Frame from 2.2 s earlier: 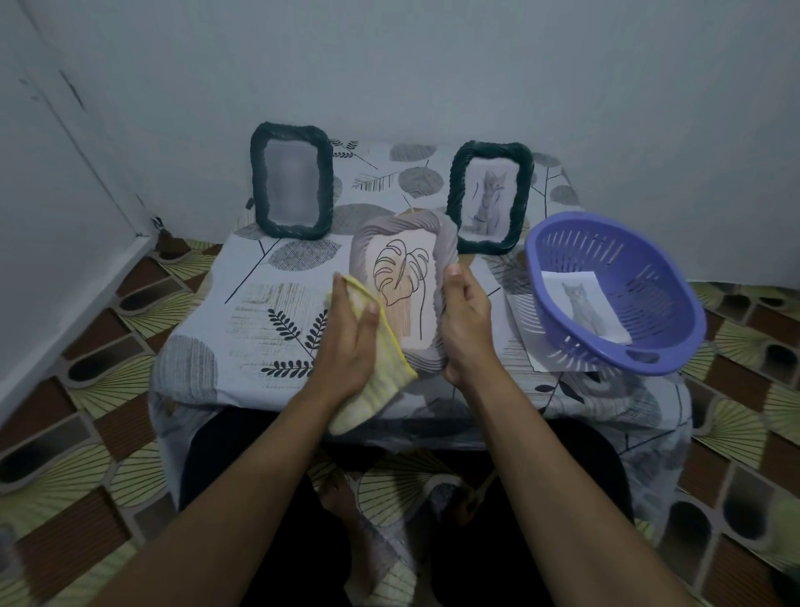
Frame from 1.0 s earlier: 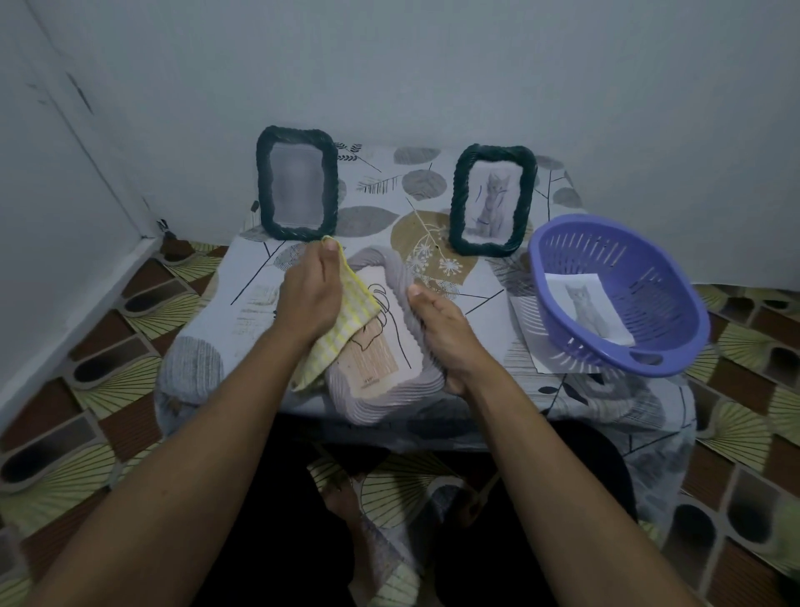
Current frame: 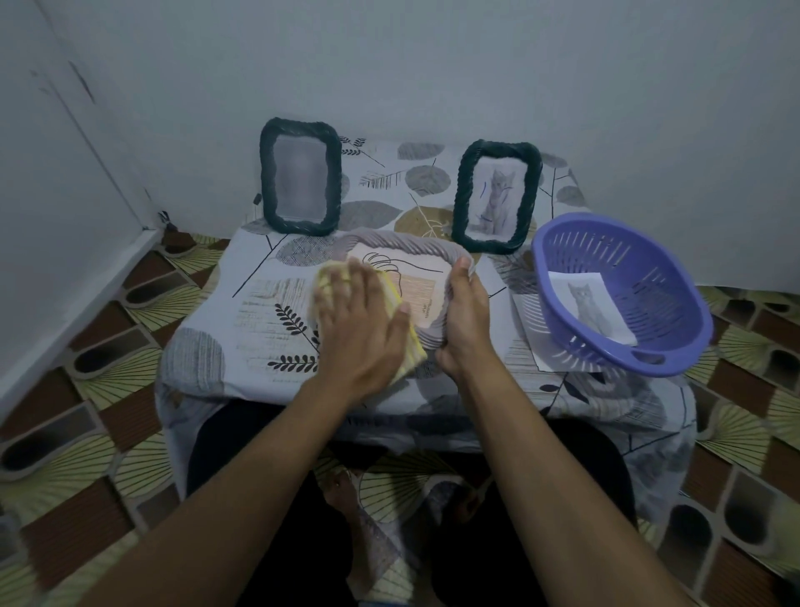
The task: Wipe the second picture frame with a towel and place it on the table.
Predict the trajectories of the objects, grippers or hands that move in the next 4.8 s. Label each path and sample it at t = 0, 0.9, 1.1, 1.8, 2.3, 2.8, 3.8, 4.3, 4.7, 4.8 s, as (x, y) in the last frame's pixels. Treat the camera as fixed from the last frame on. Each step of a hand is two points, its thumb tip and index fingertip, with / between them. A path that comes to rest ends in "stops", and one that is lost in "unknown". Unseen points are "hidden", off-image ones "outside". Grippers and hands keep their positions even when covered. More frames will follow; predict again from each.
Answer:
gray picture frame with leaf drawing: (394, 288) (392, 299) (381, 303) (397, 303) (395, 302) (415, 338) (438, 275) (398, 290) (435, 267) (430, 271)
yellow striped towel: (378, 319) (365, 321) (335, 327) (354, 300) (353, 305) (358, 333) (389, 331) (375, 282) (394, 318) (392, 317)
left hand: (402, 301)/(363, 261) (371, 306)/(337, 264) (328, 262)/(303, 246) (362, 289)/(345, 241) (420, 310)/(404, 254) (376, 302)/(372, 299) (381, 285)/(357, 259) (390, 258)/(358, 213) (417, 309)/(388, 257) (410, 303)/(383, 250)
right hand: (457, 260)/(432, 265) (443, 256)/(420, 265) (433, 262)/(410, 269) (457, 269)/(431, 272) (445, 273)/(419, 276) (452, 273)/(426, 289) (486, 275)/(463, 264) (447, 267)/(423, 272) (483, 251)/(456, 264) (479, 259)/(452, 271)

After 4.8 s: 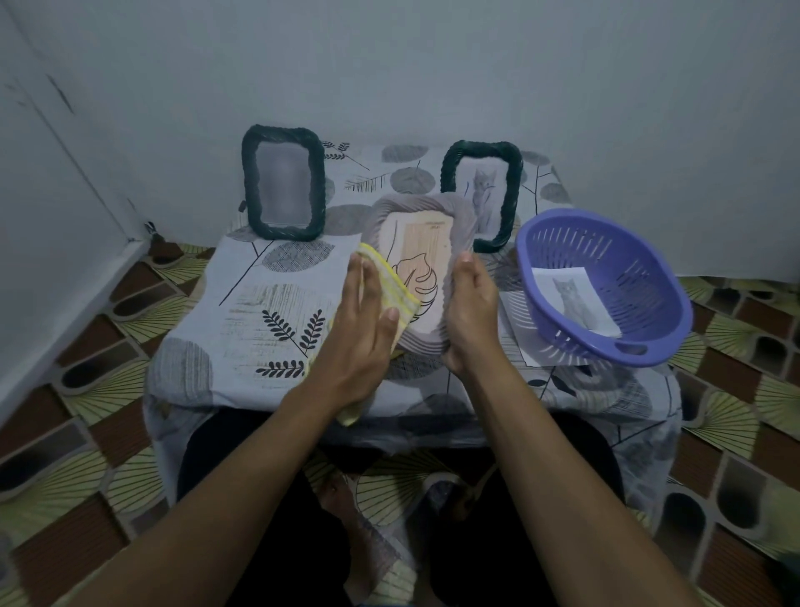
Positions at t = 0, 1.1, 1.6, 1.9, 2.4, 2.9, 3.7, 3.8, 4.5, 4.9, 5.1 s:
gray picture frame with leaf drawing: (414, 272) (383, 319) (381, 294) (385, 287) (389, 293) (391, 296) (394, 288) (401, 281) (374, 237) (404, 270) (413, 268)
yellow striped towel: (378, 319) (329, 328) (329, 353) (340, 359) (341, 303) (334, 298) (349, 300) (342, 299) (345, 327) (339, 299) (362, 283)
left hand: (394, 304)/(366, 253) (355, 250)/(341, 230) (306, 243)/(316, 285) (309, 250)/(305, 260) (396, 296)/(387, 240) (403, 270)/(378, 219) (423, 316)/(423, 265) (406, 317)/(411, 271) (346, 258)/(330, 237) (355, 232)/(355, 230) (374, 260)/(362, 220)
right hand: (461, 258)/(436, 271) (415, 278)/(389, 283) (453, 254)/(417, 262) (463, 241)/(433, 254) (452, 242)/(420, 254) (430, 253)/(398, 256) (457, 250)/(424, 272) (464, 243)/(426, 268) (438, 264)/(423, 249) (454, 241)/(404, 242) (461, 246)/(411, 248)

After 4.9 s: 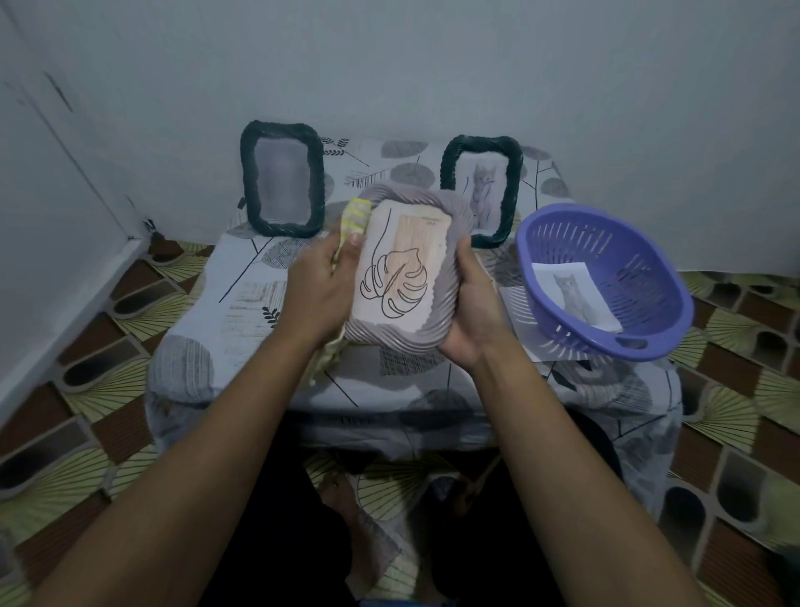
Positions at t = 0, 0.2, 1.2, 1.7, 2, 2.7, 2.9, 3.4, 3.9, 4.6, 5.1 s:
gray picture frame with leaf drawing: (404, 265) (413, 263) (428, 264) (434, 286) (407, 297) (398, 302) (392, 274) (388, 302) (392, 300) (417, 283) (449, 292)
yellow striped towel: (339, 294) (361, 278) (335, 318) (308, 323) (268, 315) (254, 320) stops
left hand: (354, 227)/(355, 226) (374, 255)/(362, 215) (403, 325)/(414, 282) (338, 321)/(337, 303) (291, 311)/(291, 298) (370, 309)/(367, 299) (386, 294)/(380, 277) (380, 302)/(357, 276) (404, 329)/(368, 291) (399, 293)/(388, 278) (398, 308)/(409, 291)
right hand: (454, 236)/(403, 238) (461, 241)/(411, 243) (475, 244)/(423, 243) (485, 272)/(455, 263) (455, 278)/(425, 274) (457, 261)/(419, 274) (448, 274)/(417, 278) (418, 307)/(417, 289) (412, 311)/(416, 293) (472, 285)/(444, 287) (426, 293)/(410, 296)

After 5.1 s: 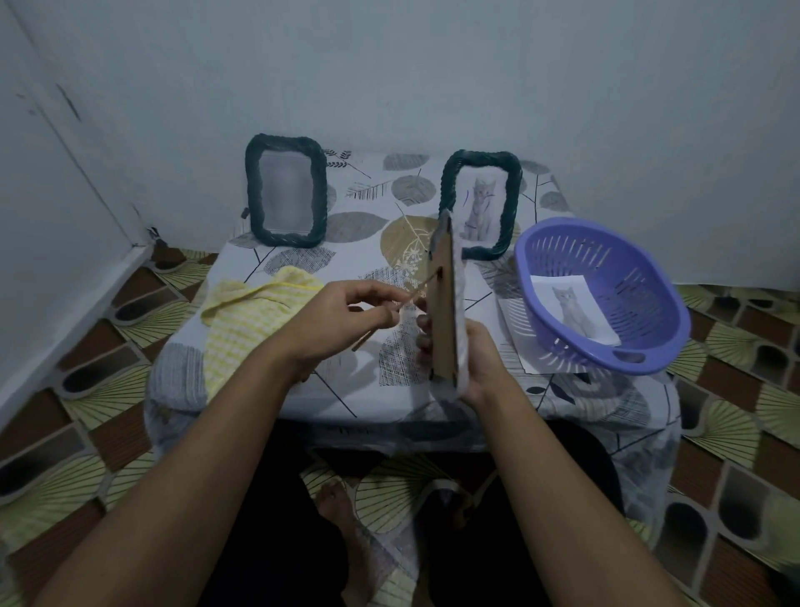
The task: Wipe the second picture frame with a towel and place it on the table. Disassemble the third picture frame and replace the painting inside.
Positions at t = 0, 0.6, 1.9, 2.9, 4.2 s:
gray picture frame with leaf drawing: (448, 304) (398, 286) (384, 198) stops
left hand: (398, 320)/(409, 303) (353, 290)/(359, 310) (340, 182)/(368, 194) (344, 206)/(346, 221) (444, 220)/(446, 197)
right hand: (425, 305)/(409, 307) (435, 282)/(433, 269) (407, 235)/(421, 203) (407, 234)/(423, 210) (491, 192)/(501, 203)

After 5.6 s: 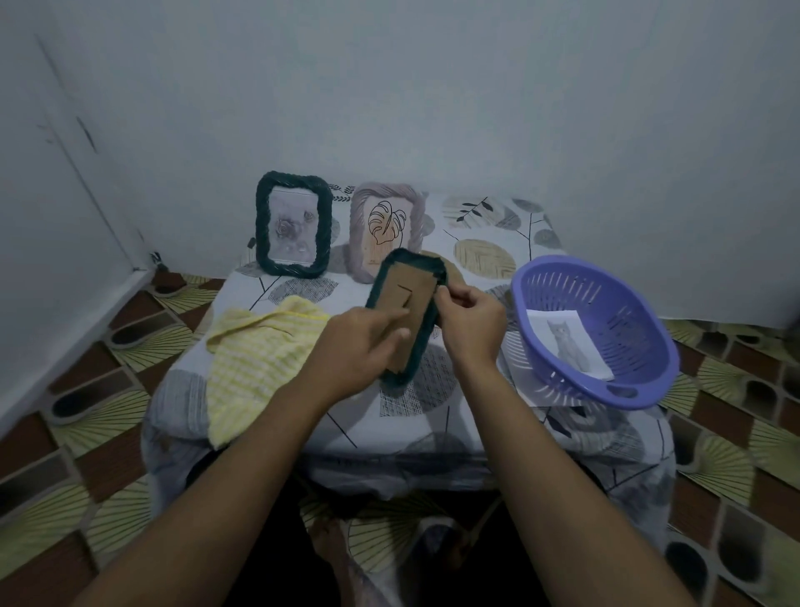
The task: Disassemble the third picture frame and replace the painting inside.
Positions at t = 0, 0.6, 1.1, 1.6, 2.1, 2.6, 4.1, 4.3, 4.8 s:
green picture frame with cat drawing: (405, 314) (408, 329) (415, 340) (413, 355) stops
left hand: (402, 327)/(407, 304) (366, 306)/(380, 333) (405, 346)/(378, 333) (409, 361)/(373, 352) (404, 365)/(364, 329) (385, 312)/(378, 313) (407, 350)/(369, 315) stops
right hand: (434, 285)/(436, 286) (461, 289)/(457, 300) (417, 344)/(442, 317) (423, 355)/(450, 331) (418, 353)/(430, 316) (419, 353)/(425, 324) (444, 318)/(447, 308) (433, 312)/(442, 318) (445, 317)/(445, 313)

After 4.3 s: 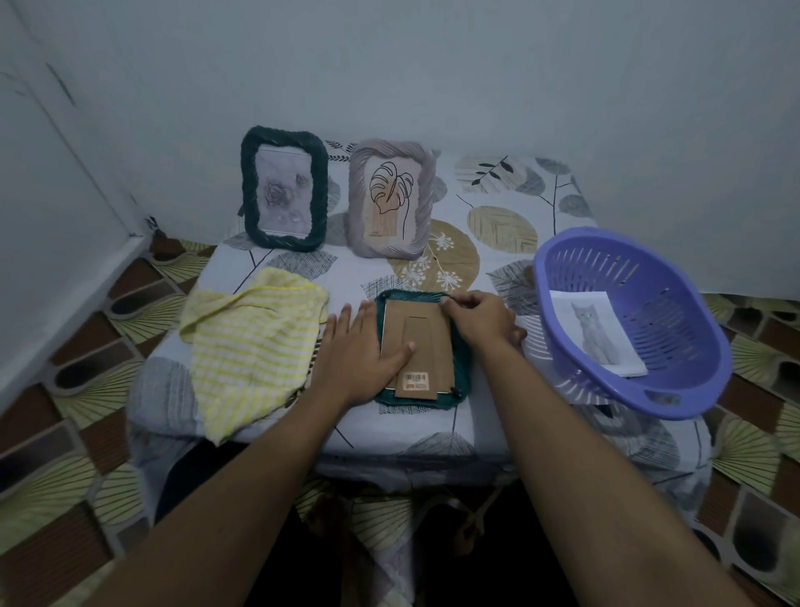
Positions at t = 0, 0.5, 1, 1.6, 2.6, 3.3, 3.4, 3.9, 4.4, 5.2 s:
left hand: (411, 339)/(371, 297) (411, 339)/(370, 297) (411, 339)/(370, 297) (400, 336)/(382, 303) (387, 405)/(387, 393) (412, 342)/(376, 301) (413, 344)/(377, 303) (412, 343)/(377, 303) (412, 344)/(378, 303) (415, 345)/(379, 323)
right hand: (441, 294)/(452, 299) (454, 299)/(455, 293) (456, 304)/(455, 291) (429, 344)/(433, 313) (429, 345)/(431, 314) (429, 344)/(432, 313) (429, 344)/(431, 313) (444, 374)/(464, 334) (452, 380)/(464, 340) (452, 354)/(453, 337)

